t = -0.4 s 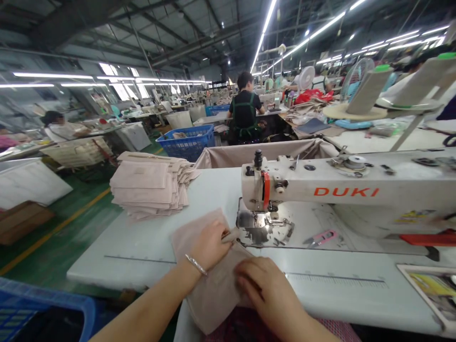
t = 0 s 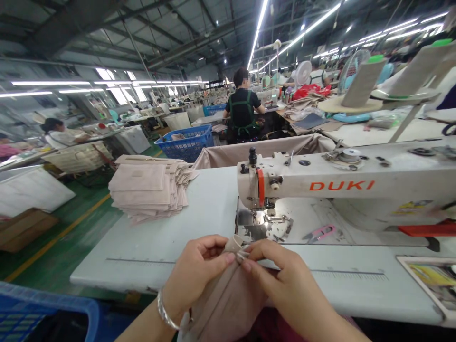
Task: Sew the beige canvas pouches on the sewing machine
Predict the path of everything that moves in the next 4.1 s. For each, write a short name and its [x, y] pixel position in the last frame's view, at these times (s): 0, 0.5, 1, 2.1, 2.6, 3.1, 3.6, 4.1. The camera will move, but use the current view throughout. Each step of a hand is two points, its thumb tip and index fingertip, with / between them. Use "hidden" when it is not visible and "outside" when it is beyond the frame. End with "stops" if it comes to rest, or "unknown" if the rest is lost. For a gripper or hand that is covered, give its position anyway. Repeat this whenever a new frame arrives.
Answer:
beige canvas pouch: [227, 299] [234, 304] [196, 301] [228, 229] stops
left hand: [237, 256]/[238, 248] [236, 261]/[234, 254] [228, 243]/[225, 246] [249, 230]/[259, 225] [251, 229]/[257, 226] [251, 253]/[260, 233] [241, 238]/[257, 231] [250, 238]/[259, 228]
right hand: [248, 262]/[248, 269] [250, 268]/[254, 279] [244, 285]/[226, 281] [261, 248]/[251, 236] [261, 247]/[252, 236] [290, 246]/[266, 234] [270, 235]/[271, 237] [271, 247]/[260, 245]

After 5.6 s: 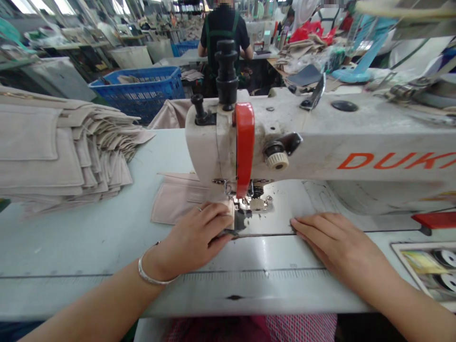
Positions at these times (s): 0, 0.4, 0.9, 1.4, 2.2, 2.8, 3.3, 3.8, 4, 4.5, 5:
beige canvas pouch: [192, 201] [192, 200] [192, 200] [192, 201] [189, 193] [189, 183] [189, 183] [195, 245] [196, 247] [192, 249] [191, 248]
pink thread snips: hidden [258, 213] [295, 223] stops
left hand: [225, 230]/[235, 222] [225, 216]/[230, 213] [226, 222]/[232, 216] [225, 228]/[233, 226] [222, 217]/[233, 217] [224, 201]/[231, 201] [224, 199]/[230, 199] [226, 216]/[230, 216] [226, 215]/[234, 214] [185, 231]/[181, 212] [181, 241]/[166, 244]
right hand: [309, 237]/[293, 226] [262, 220]/[257, 220] [241, 248]/[236, 230] [243, 241]/[234, 235] [243, 233]/[230, 221] [241, 232]/[232, 221] [242, 232]/[233, 223] [246, 232]/[236, 225] [245, 234]/[235, 229] [247, 236]/[233, 231] [234, 250]/[225, 240]

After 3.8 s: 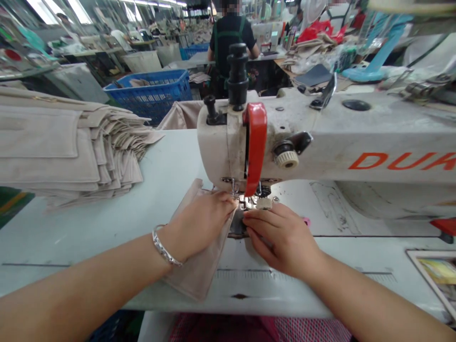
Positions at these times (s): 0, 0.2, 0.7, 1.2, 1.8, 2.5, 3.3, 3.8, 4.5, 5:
beige canvas pouch: [201, 242] [202, 244] [198, 247] [198, 245] [209, 259] [209, 253] [210, 248] [210, 246] [211, 238] [210, 213]
left hand: [232, 215]/[236, 215] [232, 214]/[240, 214] [192, 229]/[188, 210] [189, 238]/[174, 241] [225, 228]/[241, 215] [198, 279]/[216, 255] [230, 310]/[241, 306] [232, 313]/[238, 311] [231, 283]/[239, 285] [231, 247]/[235, 249]
right hand: [252, 232]/[242, 224] [251, 234]/[241, 228] [252, 236]/[239, 230] [240, 249]/[231, 239] [241, 261]/[242, 258] [238, 326]/[233, 300] [256, 321]/[248, 318] [252, 316]/[242, 307] [247, 294]/[235, 278] [243, 261]/[233, 248]

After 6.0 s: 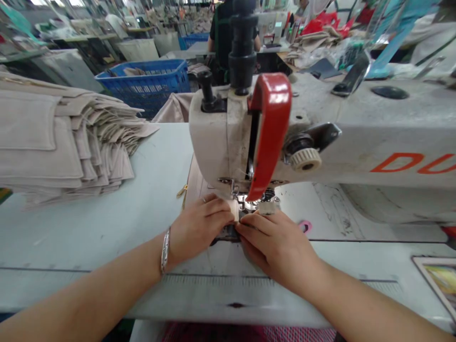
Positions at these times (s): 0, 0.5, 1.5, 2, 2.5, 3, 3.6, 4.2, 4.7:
beige canvas pouch: [207, 190] [204, 188] [200, 175] [196, 175] [195, 233] [195, 234] [191, 236] [192, 212] [192, 198]
left hand: [230, 219]/[236, 221] [230, 223]/[237, 223] [227, 198]/[235, 199] [227, 200]/[233, 200] [222, 247]/[234, 243] [228, 226]/[239, 223] [235, 272]/[240, 246] [233, 244]/[240, 229] [231, 223]/[239, 211]
right hand: [244, 238]/[239, 236] [251, 234]/[235, 224] [248, 223]/[237, 211] [249, 224]/[238, 215] [254, 234]/[236, 226] [246, 248]/[249, 254] [253, 235]/[239, 228] [250, 230]/[236, 217] [254, 225]/[242, 218]

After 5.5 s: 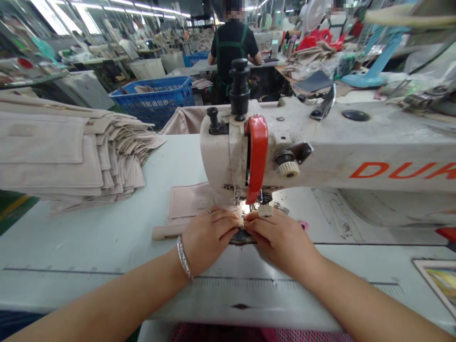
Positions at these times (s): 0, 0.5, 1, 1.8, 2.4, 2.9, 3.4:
beige canvas pouch: [198, 209] [197, 202] [198, 193] [197, 192] [196, 192] [163, 296] hidden
left hand: [239, 226]/[244, 223] [239, 218]/[242, 219] [237, 209]/[240, 210] [236, 207]/[240, 208] [237, 208]/[240, 210] [186, 333]/[199, 310] outside
right hand: [251, 227]/[245, 231] [249, 224]/[245, 229] [250, 218]/[244, 218] [250, 219]/[243, 217] [252, 220]/[242, 215] unknown

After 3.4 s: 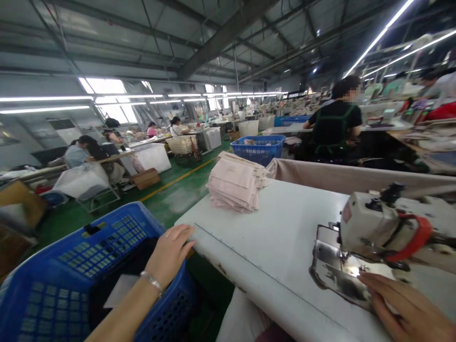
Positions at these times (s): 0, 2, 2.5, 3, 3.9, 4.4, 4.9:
beige canvas pouch: [232, 174] [301, 287] outside outside [289, 239] [296, 250] [298, 255]
left hand: [194, 241]/[196, 229] [297, 290]/[304, 287] [336, 301]/[332, 295] [329, 303]/[324, 296] [333, 243]/[334, 240] [337, 268]/[350, 268] [340, 271]/[355, 270]
right hand: [372, 296]/[363, 280] [331, 312]/[329, 309] [374, 340]/outside outside [339, 279]/[329, 271] [349, 292]/[335, 273] [355, 295]/[339, 279]

